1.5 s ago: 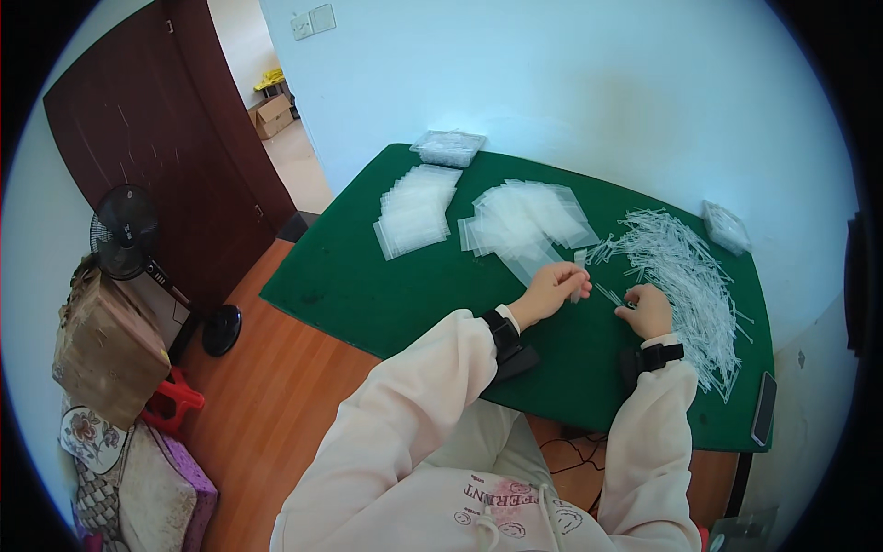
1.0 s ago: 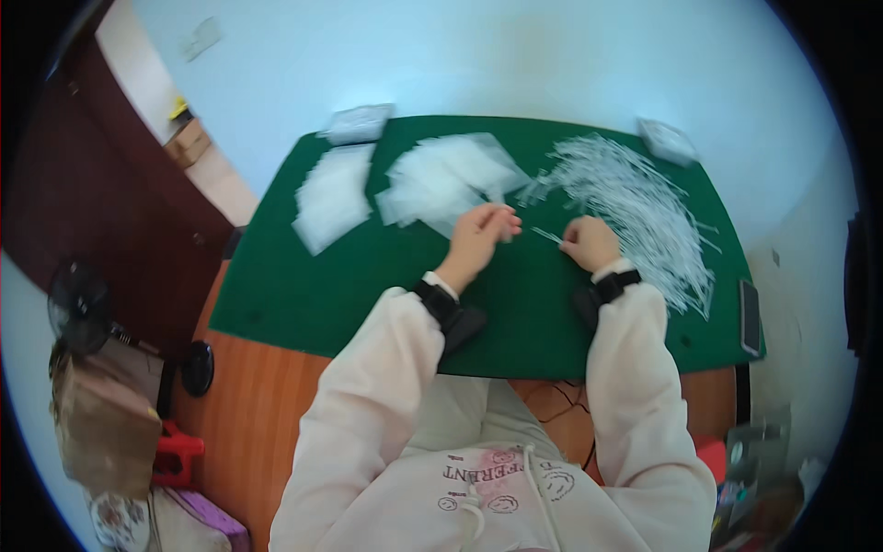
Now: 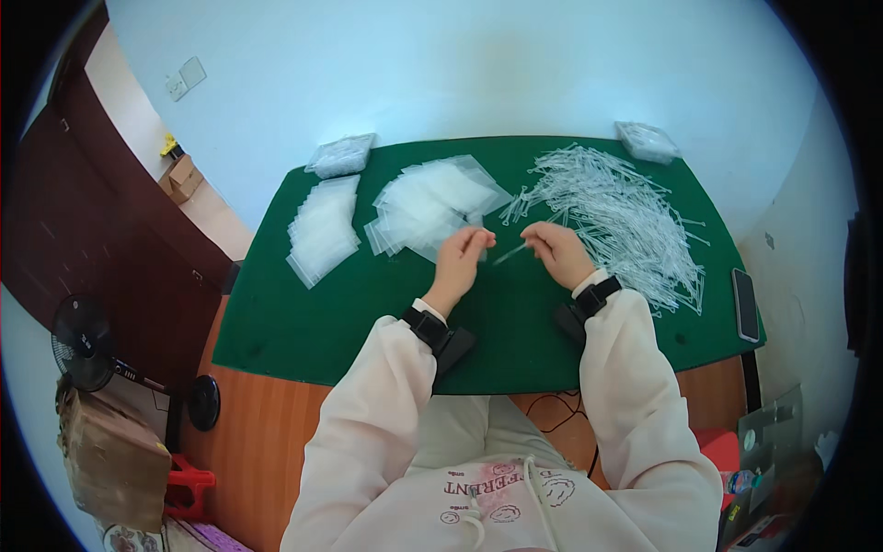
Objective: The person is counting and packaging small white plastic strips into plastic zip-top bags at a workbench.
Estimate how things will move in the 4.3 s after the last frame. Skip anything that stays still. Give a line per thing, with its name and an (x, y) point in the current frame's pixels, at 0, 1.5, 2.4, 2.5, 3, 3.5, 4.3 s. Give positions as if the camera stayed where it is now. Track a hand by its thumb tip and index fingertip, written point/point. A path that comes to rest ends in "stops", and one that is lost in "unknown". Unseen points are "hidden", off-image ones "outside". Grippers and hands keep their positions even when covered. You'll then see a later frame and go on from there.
clear zip-top bag: (432, 246) (432, 246) (471, 260) (510, 263) (534, 269) (559, 274) (522, 281)
bunch of white plastic strips: (479, 237) (384, 225) (422, 216) (432, 218) (442, 224) (457, 231) (449, 227)
left hand: (484, 234)/(491, 235) (391, 214)/(400, 212) (416, 206)/(425, 205) (425, 208)/(434, 207) (440, 214)/(447, 213) (451, 218)/(458, 217) (446, 220)/(452, 217)
right hand: (536, 238)/(531, 235) (493, 272)/(489, 253) (523, 252)/(528, 254) (556, 257)/(561, 260) (509, 300)/(504, 243) (507, 302)/(503, 245) (523, 301)/(509, 248)

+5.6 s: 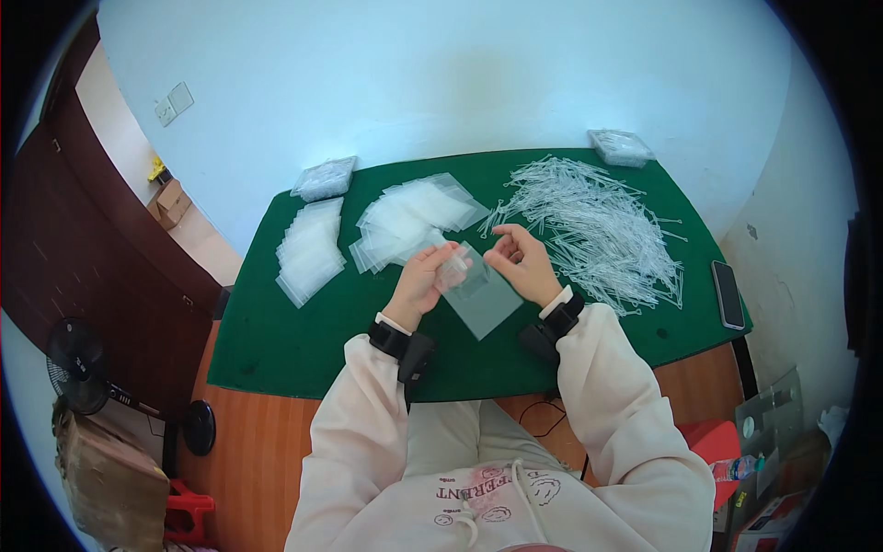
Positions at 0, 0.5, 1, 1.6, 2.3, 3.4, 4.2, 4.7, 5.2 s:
clear zip-top bag: (477, 294) (479, 346) (479, 336) (484, 303) (471, 271) (460, 260) (466, 263) (459, 292) (476, 311)
bunch of white plastic strips: (448, 257) (488, 295) (489, 302) (484, 308) (471, 274) (460, 261) (469, 270) (460, 296) (478, 316)
left hand: (445, 243)/(454, 243) (491, 290)/(498, 295) (475, 317)/(474, 308) (475, 281)/(469, 277) (446, 243)/(445, 243) (447, 248)/(452, 252) (407, 233)/(423, 234) (452, 266)/(448, 273) (475, 280)/(472, 283)
right hand: (487, 257)/(492, 235) (481, 271)/(479, 276) (484, 278)/(490, 281) (500, 242)/(486, 247) (491, 256)/(494, 268) (489, 262)/(493, 248) (484, 277)/(477, 258) (479, 292)/(470, 278) (483, 272)/(485, 275)

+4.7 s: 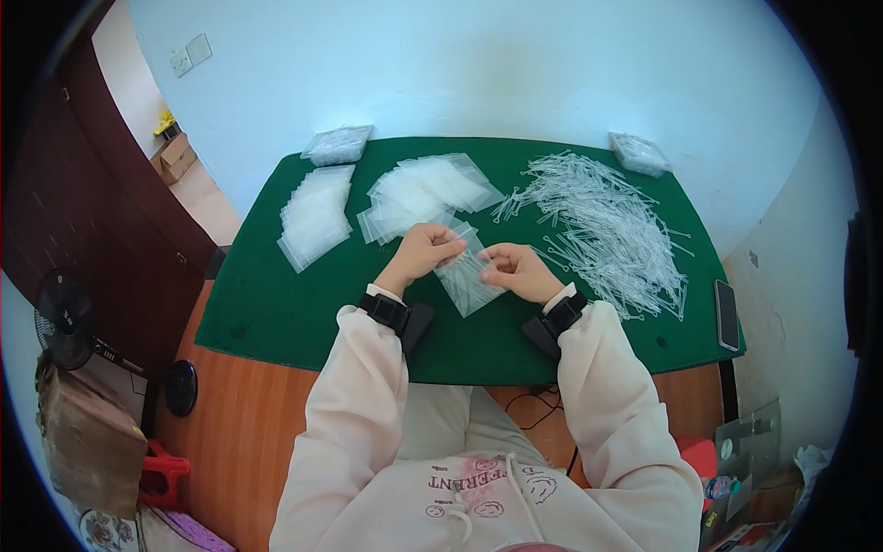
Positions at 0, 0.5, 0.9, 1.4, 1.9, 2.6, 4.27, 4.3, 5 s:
clear zip-top bag: (466, 273) (481, 295) (485, 294) (489, 290) (496, 297) (495, 279) (509, 289) (509, 289) (484, 297)
bunch of white plastic strips: (466, 277) (483, 300) (486, 299) (489, 294) (496, 300) (495, 285) (509, 292) (509, 292) (483, 301)
left hand: (462, 246)/(457, 253) (485, 263)/(481, 266) (480, 261)/(476, 261) (472, 260)/(467, 258) (482, 266)/(476, 264) (472, 252)/(465, 253) (486, 265)/(494, 253) (486, 267)/(494, 256) (487, 260)/(486, 269)
right hand: (487, 276)/(479, 261) (493, 256)/(494, 260) (496, 256)/(500, 260) (500, 256)/(503, 257) (494, 265)/(500, 264) (510, 248)/(517, 250) (495, 252)/(493, 255) stops

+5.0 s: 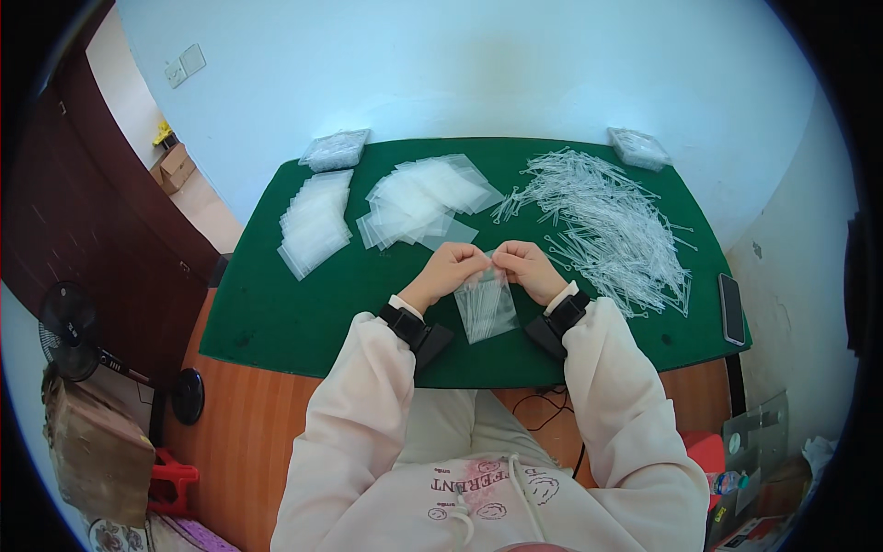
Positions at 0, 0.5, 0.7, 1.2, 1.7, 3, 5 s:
clear zip-top bag: (486, 299) (488, 291) (489, 283) (494, 276) (502, 301) (503, 292) (314, 252)
bunch of white plastic strips: (484, 304) (487, 296) (486, 289) (490, 283) (502, 305) (504, 296) hidden
left hand: (487, 263)/(487, 272) (480, 256)/(481, 265) (475, 251)/(478, 258) (469, 244)/(470, 252) (489, 267)/(488, 274) (491, 270)/(488, 278) (292, 256)/(281, 256)
right hand: (496, 256)/(494, 262) (500, 251)/(501, 257) (506, 245)/(509, 251) (513, 243)/(514, 248) (497, 261)/(496, 266) (496, 254)/(499, 262) (503, 242)/(505, 249)

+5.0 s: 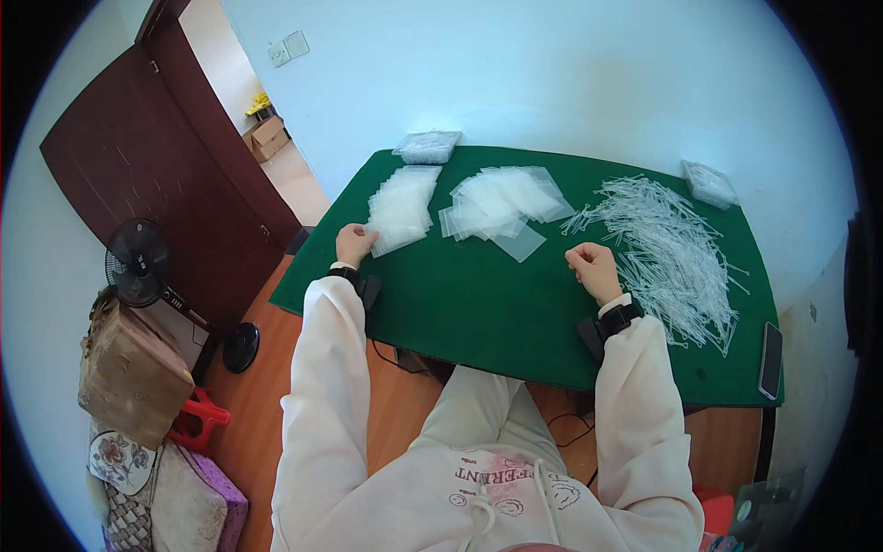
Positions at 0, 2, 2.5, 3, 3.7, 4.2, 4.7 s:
right hand: (568, 253)/(569, 261) (548, 257)/(549, 265) (548, 255)/(549, 263) (544, 264)/(546, 268) (702, 270)/(717, 253) (701, 294)/(713, 262) (673, 265)/(682, 248)

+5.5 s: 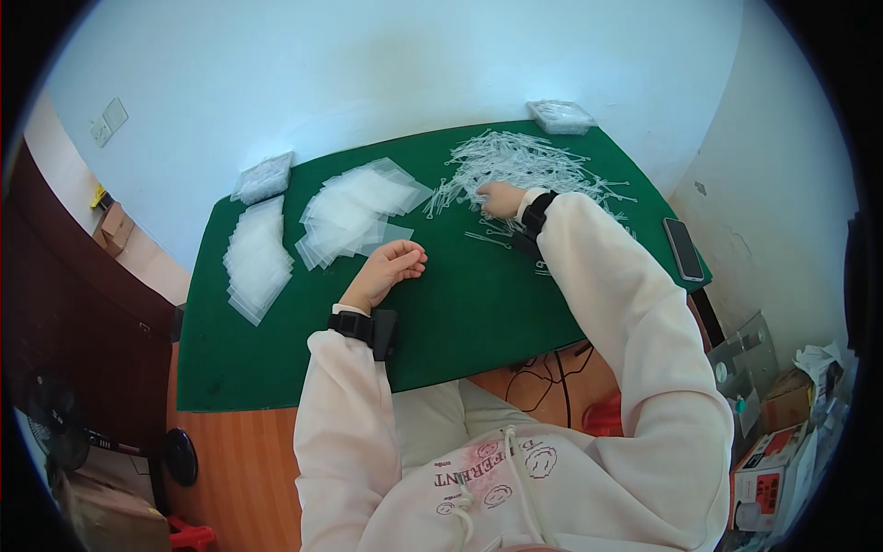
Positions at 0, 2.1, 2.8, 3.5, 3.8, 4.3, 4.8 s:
right hand: (486, 210)/(481, 199) (493, 223)/(488, 207) (495, 223)/(489, 201) (478, 219)/(473, 222) (487, 216)/(483, 219) (456, 229)/(455, 228) (442, 243)/(441, 241)

